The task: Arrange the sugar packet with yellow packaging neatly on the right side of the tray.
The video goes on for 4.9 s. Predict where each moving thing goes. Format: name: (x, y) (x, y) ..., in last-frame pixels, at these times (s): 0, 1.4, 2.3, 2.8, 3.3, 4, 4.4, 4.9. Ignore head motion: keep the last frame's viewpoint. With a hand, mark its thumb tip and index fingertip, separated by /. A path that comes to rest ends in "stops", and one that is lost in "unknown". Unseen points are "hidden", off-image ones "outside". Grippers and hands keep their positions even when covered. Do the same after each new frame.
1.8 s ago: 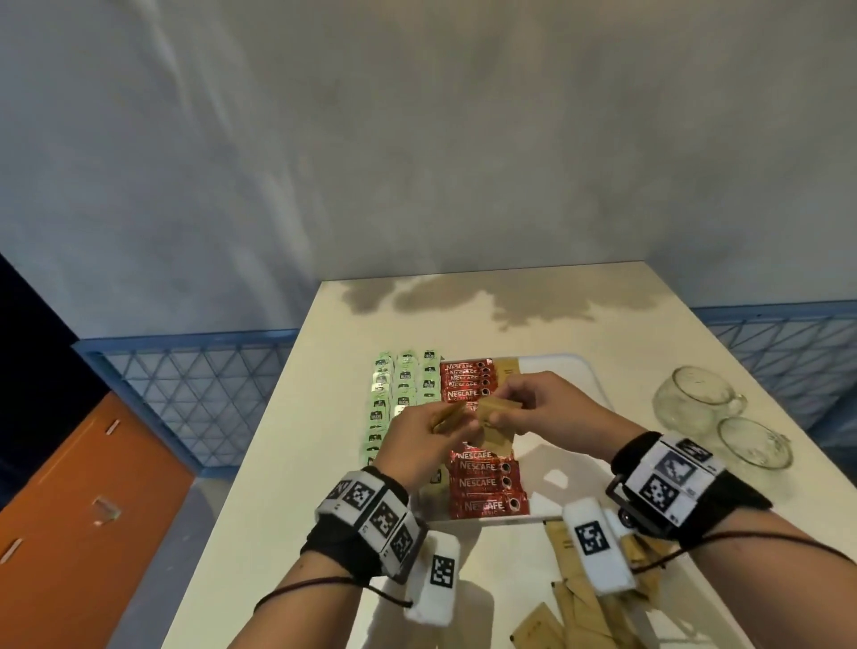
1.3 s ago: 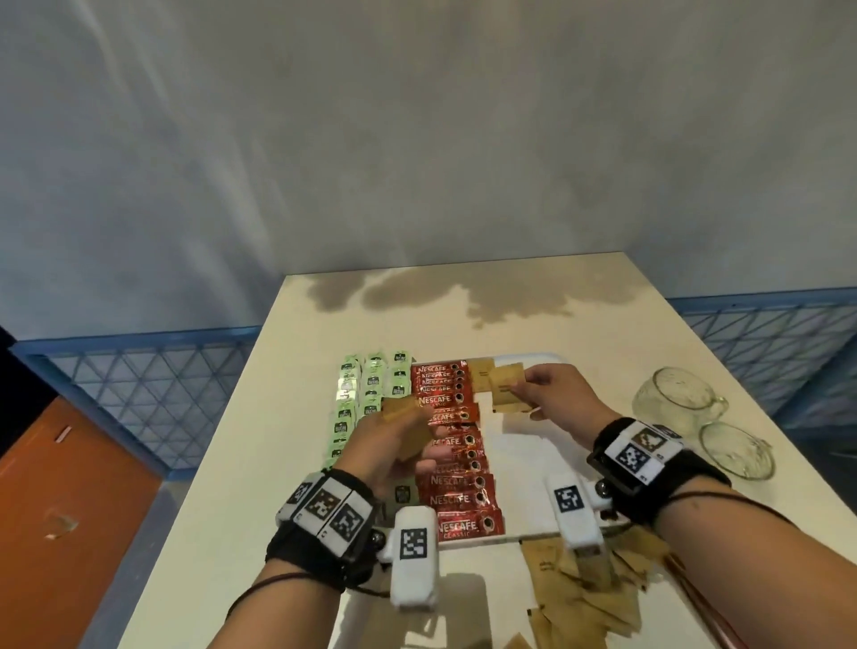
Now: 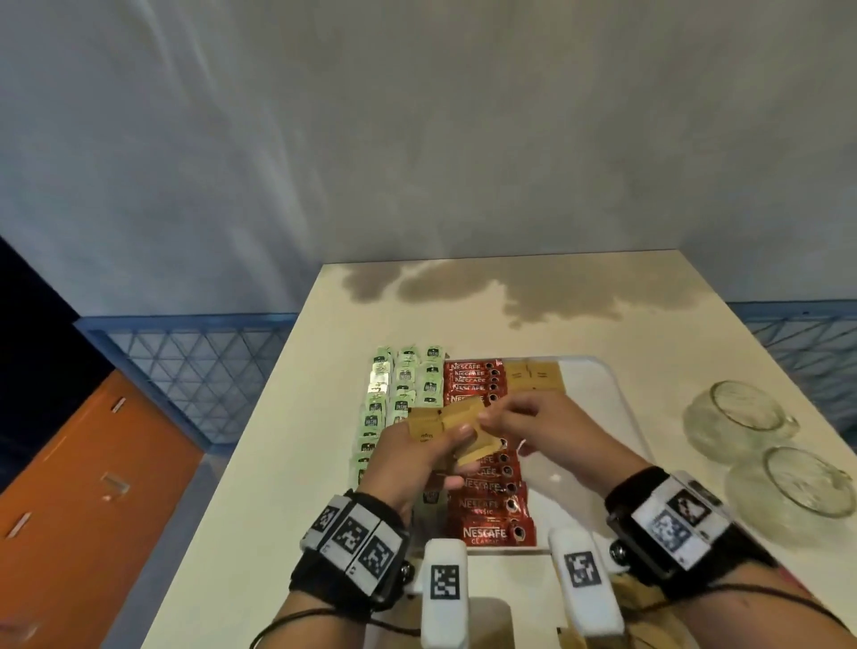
yellow sugar packet: (467, 422) (527, 424) (529, 389) (518, 385) stops
yellow sugar packet: (427, 424) (465, 445) (413, 431) (488, 422) (534, 430) (558, 390) (554, 389) (565, 412)
left hand: (465, 419)/(463, 414) (497, 443)/(492, 442) (405, 406)/(425, 415) (484, 433)/(483, 432) (532, 451)/(525, 448) (518, 383)/(517, 387) (520, 375)/(520, 379) (532, 549)/(527, 521)
right hand: (481, 414)/(481, 426) (554, 432)/(552, 432) (527, 383)/(551, 374) (489, 455)/(487, 432) (545, 430)/(550, 428) (563, 390)/(573, 396) (554, 387)/(571, 384) (586, 566)/(582, 547)

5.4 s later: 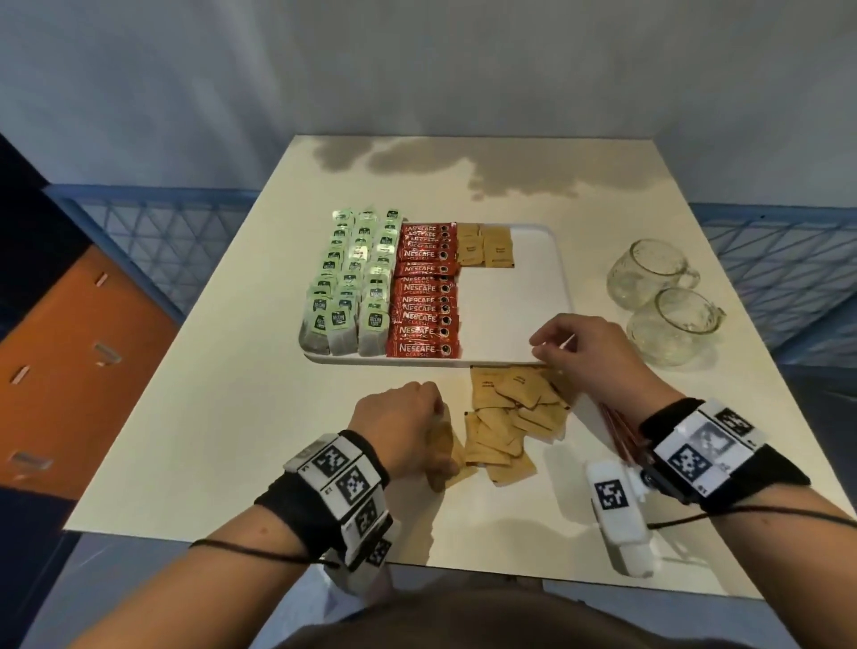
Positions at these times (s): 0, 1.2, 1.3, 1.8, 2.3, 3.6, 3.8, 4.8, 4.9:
small stack of yellow sugar packets: (446, 452) (427, 396) (417, 379) (380, 380) (399, 374) (414, 345) (420, 331) (388, 274) (388, 275)
yellow sugar packet: hidden hidden hidden hidden hidden (462, 363) (460, 343) (477, 261) (476, 261)
left hand: (460, 468)/(437, 408) (442, 343)/(452, 377) (446, 352)/(448, 367) (399, 363)/(406, 364) (442, 374)/(441, 380) (440, 346)/(443, 347) (448, 342)/(445, 332) (392, 268)/(398, 267) (391, 265)/(399, 266)
right hand: (536, 348)/(532, 347) (451, 377)/(457, 375) (444, 370)/(448, 368) (470, 422)/(465, 375) (461, 406)/(452, 370) (457, 345)/(451, 332) (450, 324)/(452, 302) (479, 258)/(489, 261) (477, 257)/(487, 262)

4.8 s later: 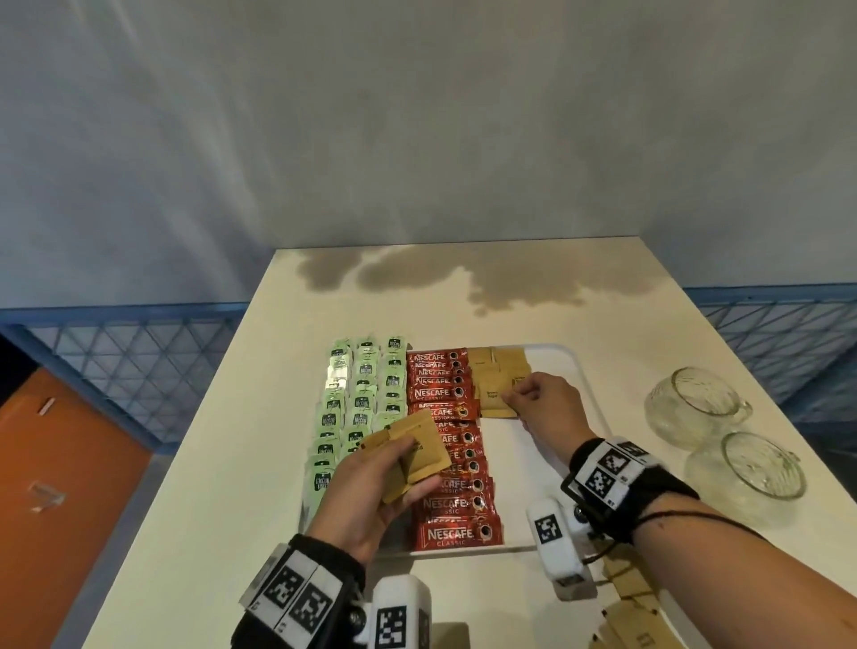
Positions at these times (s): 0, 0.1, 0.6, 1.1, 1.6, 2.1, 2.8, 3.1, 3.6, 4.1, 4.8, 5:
small stack of yellow sugar packets: (410, 451) (410, 451) (415, 450) (458, 492) (463, 482) (445, 471) (423, 461) (435, 448) (411, 474) (434, 504) (402, 462) (390, 443)
yellow sugar packet: hidden hidden hidden (506, 461) (518, 477) (534, 397) (527, 394) stops
yellow sugar packet: hidden hidden hidden hidden hidden hidden hidden hidden (466, 452) (486, 495) (522, 421) (500, 413)
left hand: (413, 440)/(416, 430) (412, 437)/(417, 429) (420, 435)/(421, 430) (486, 468)/(490, 467) (500, 477)/(497, 462) (461, 438)/(465, 440) (418, 440)/(433, 429) (436, 435)/(436, 426) (453, 463)/(441, 445) (481, 504)/(470, 483) (403, 440)/(418, 431) (384, 424)/(398, 413)
right hand: (500, 392)/(513, 398) (497, 392)/(511, 399) (519, 391)/(521, 400) (498, 483)/(514, 475) (524, 471)/(525, 483) (546, 407)/(551, 405) (530, 397)/(548, 393) (518, 410)/(519, 417) (478, 470)/(489, 480) (490, 465)/(489, 473) (538, 437)/(538, 449) (517, 427)/(520, 440)

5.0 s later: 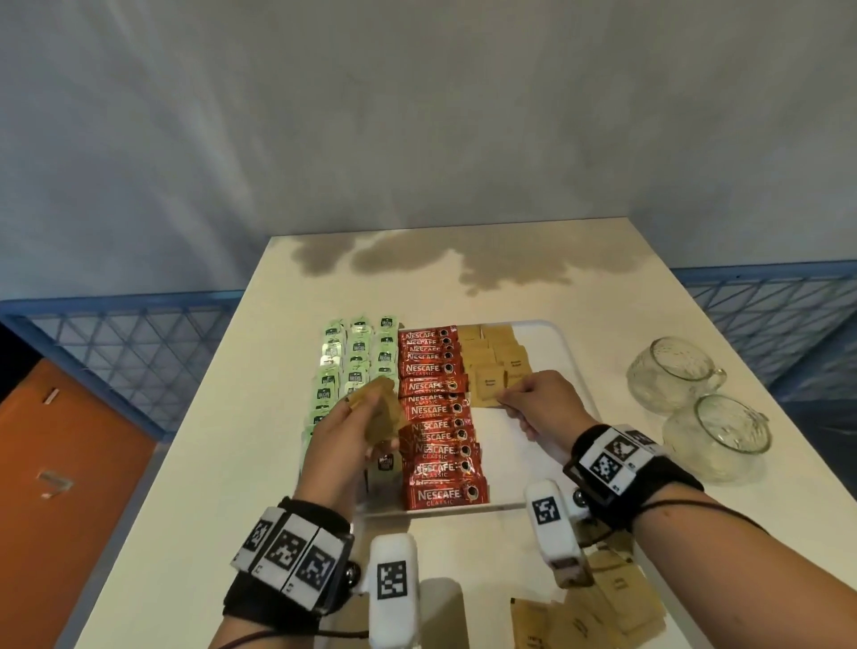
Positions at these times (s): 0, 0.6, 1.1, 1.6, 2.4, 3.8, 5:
small stack of yellow sugar packets: (379, 408) (407, 407) (441, 420) (495, 398) (518, 381) (514, 373) (514, 373)
small stack of yellow sugar packets: hidden hidden hidden hidden hidden (524, 628) (490, 595)
left hand: (374, 392)/(388, 381) (411, 415)/(411, 405) (440, 428)/(439, 424) (459, 437)/(458, 426) (476, 379)/(482, 370) outside/(533, 587) (508, 617)/(508, 621)
right hand: (504, 397)/(507, 410) (471, 389)/(481, 404) (465, 424)/(466, 419) (512, 402)/(512, 408) (524, 381)/(529, 362) outside/(551, 592) outside/(513, 597)

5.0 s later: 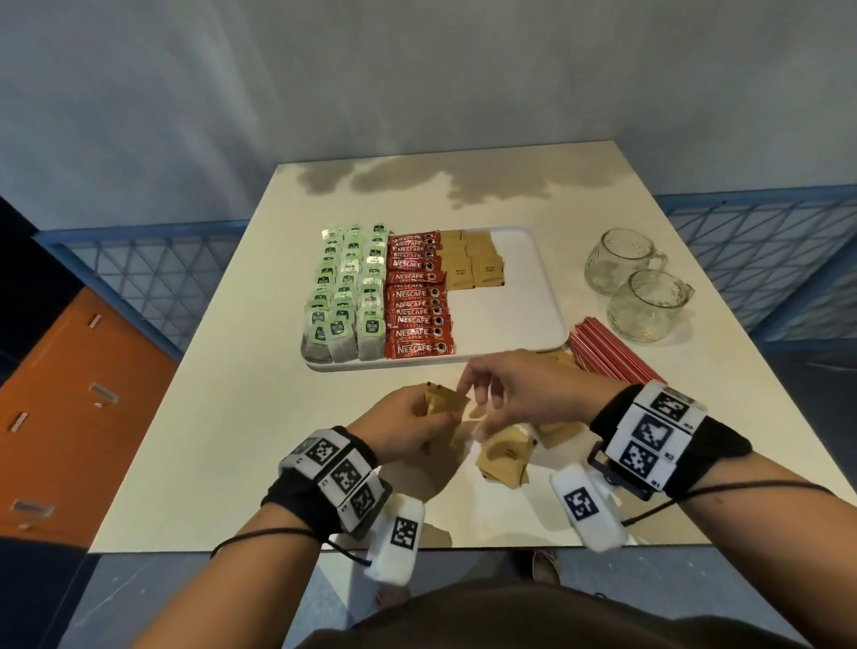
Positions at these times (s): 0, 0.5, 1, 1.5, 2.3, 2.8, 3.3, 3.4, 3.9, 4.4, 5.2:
small stack of yellow sugar packets: (445, 400) (428, 395) (431, 379) (398, 375) (380, 308) (372, 289) (378, 278) (382, 279) (379, 278) (401, 273) (403, 270)
yellow sugar packet: hidden (477, 438) (477, 438) (462, 421) (444, 286) (464, 281) (458, 281) stops
yellow sugar packet: hidden hidden hidden hidden hidden hidden hidden hidden (409, 256) (440, 285) (495, 278)
left hand: (457, 415)/(457, 417) (455, 404)/(453, 413) (468, 409)/(460, 392) (432, 390)/(426, 384) (403, 288)/(406, 304) (376, 261)/(392, 278) (382, 270)/(397, 271) (390, 273)/(400, 271) (404, 283)/(404, 272) (429, 273)/(431, 274) (414, 245)/(418, 255)
right hand: (476, 441)/(461, 399) (502, 459)/(492, 411) (447, 391)/(420, 357) (470, 445)/(461, 403) (459, 294)/(462, 303) (474, 281)/(483, 293) (461, 274)/(480, 276) (454, 261)/(467, 269) (422, 263)/(423, 262) (442, 298)/(448, 290) (502, 271)/(507, 276)

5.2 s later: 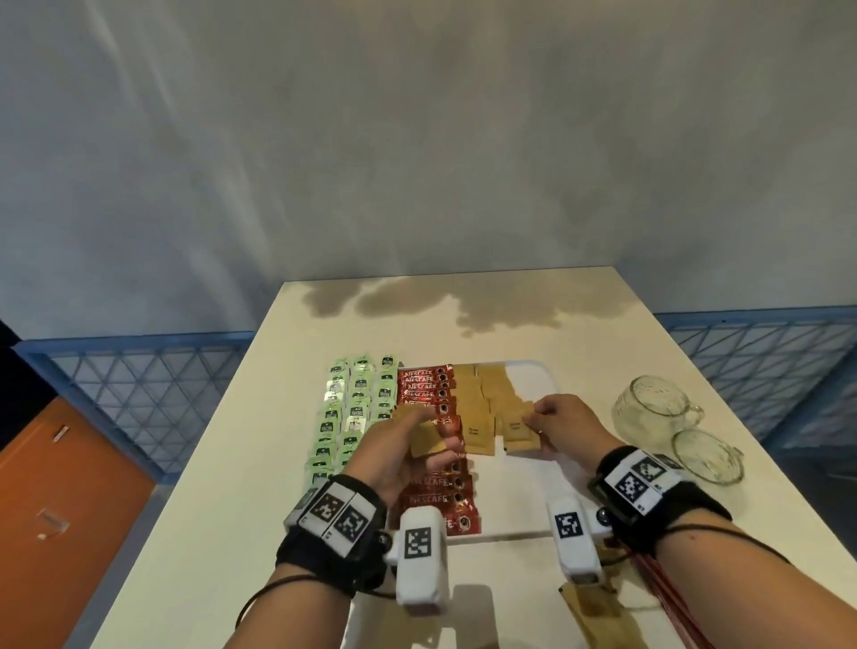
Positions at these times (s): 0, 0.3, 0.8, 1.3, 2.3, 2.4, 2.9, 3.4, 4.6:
small stack of yellow sugar packets: (422, 434) (423, 434) (429, 421) (413, 446) (423, 419) (412, 428) (402, 437) (415, 430) (520, 444)
yellow sugar packet: hidden hidden hidden (458, 439) (473, 402) (491, 417) (487, 451) stops
left hand: (435, 408)/(438, 413) (416, 414)/(432, 412) (422, 410)/(430, 404) (443, 446)/(438, 434) (439, 411)/(443, 404) (415, 414)/(423, 403) (391, 415)/(400, 418) (420, 422)/(418, 418) (480, 441)/(479, 419)
right hand: (526, 421)/(532, 428) (518, 421)/(531, 433) (507, 405)/(517, 417) (473, 443)/(479, 447) (484, 404)/(488, 404) (498, 419)/(504, 420) (489, 441)/(506, 435) (490, 424)/(504, 423) (523, 439)/(536, 440)

